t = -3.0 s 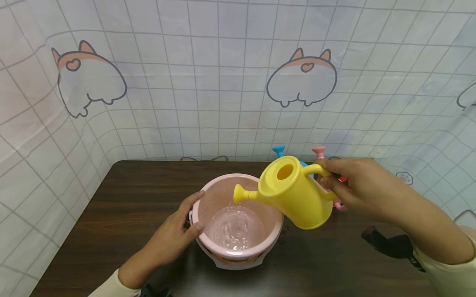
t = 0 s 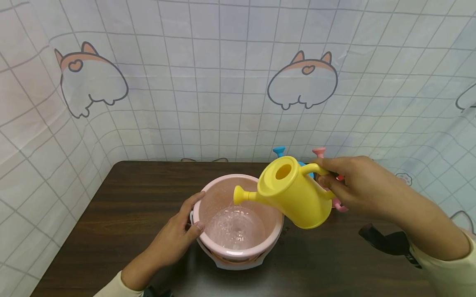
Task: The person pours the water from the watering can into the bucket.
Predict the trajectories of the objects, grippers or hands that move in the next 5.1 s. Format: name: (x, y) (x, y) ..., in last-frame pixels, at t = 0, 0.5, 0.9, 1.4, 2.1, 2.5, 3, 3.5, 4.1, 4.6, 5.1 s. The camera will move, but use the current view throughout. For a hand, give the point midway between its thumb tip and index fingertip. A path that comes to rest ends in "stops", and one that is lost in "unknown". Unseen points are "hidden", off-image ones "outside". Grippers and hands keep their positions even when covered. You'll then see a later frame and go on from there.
right hand: (312, 177) (313, 177) (314, 180) (312, 180) (308, 176) (305, 176) (302, 174) (307, 171) (307, 175) (302, 174) (299, 174)

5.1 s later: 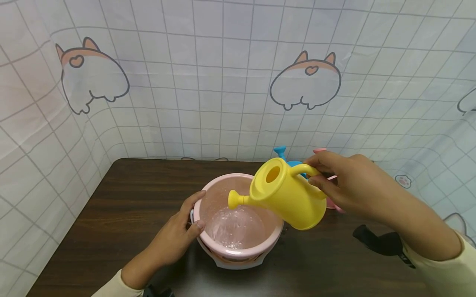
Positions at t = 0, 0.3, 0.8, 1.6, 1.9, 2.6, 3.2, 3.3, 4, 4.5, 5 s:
right hand: (302, 176) (300, 175) (298, 175) (298, 173) (298, 173) (298, 173) (296, 174) (296, 174) (296, 173) (295, 172) (292, 172)

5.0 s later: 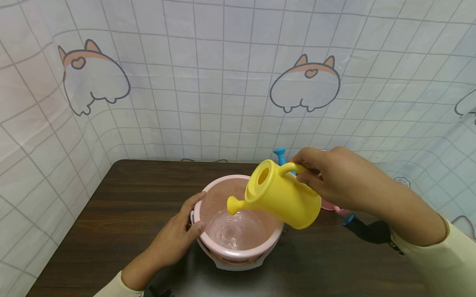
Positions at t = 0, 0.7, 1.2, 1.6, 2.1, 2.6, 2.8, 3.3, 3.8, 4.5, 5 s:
yellow watering can: (283, 195) (280, 195) (277, 195) (275, 194) (271, 196) (267, 197) (266, 197) (265, 197) (266, 196) (275, 196) (287, 195)
right hand: (292, 174) (284, 172) (276, 170) (271, 170) (265, 172) (263, 175) (259, 174) (256, 174) (256, 173) (271, 173) (300, 177)

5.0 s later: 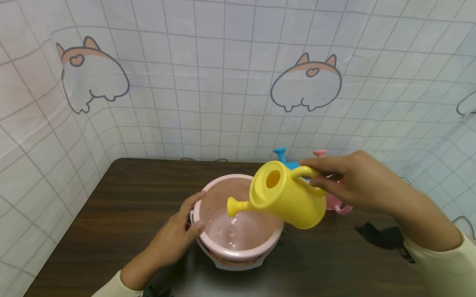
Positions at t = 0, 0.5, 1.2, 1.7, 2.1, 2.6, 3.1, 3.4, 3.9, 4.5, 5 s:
yellow watering can: (288, 196) (299, 197) (329, 203) (370, 190) (382, 183) (382, 178) (386, 171) (390, 169) (392, 169) (386, 176) (380, 185)
right hand: (301, 177) (325, 186) (358, 205) (397, 202) (406, 196) (404, 191) (408, 184) (406, 184) (407, 184) (398, 191) (393, 199)

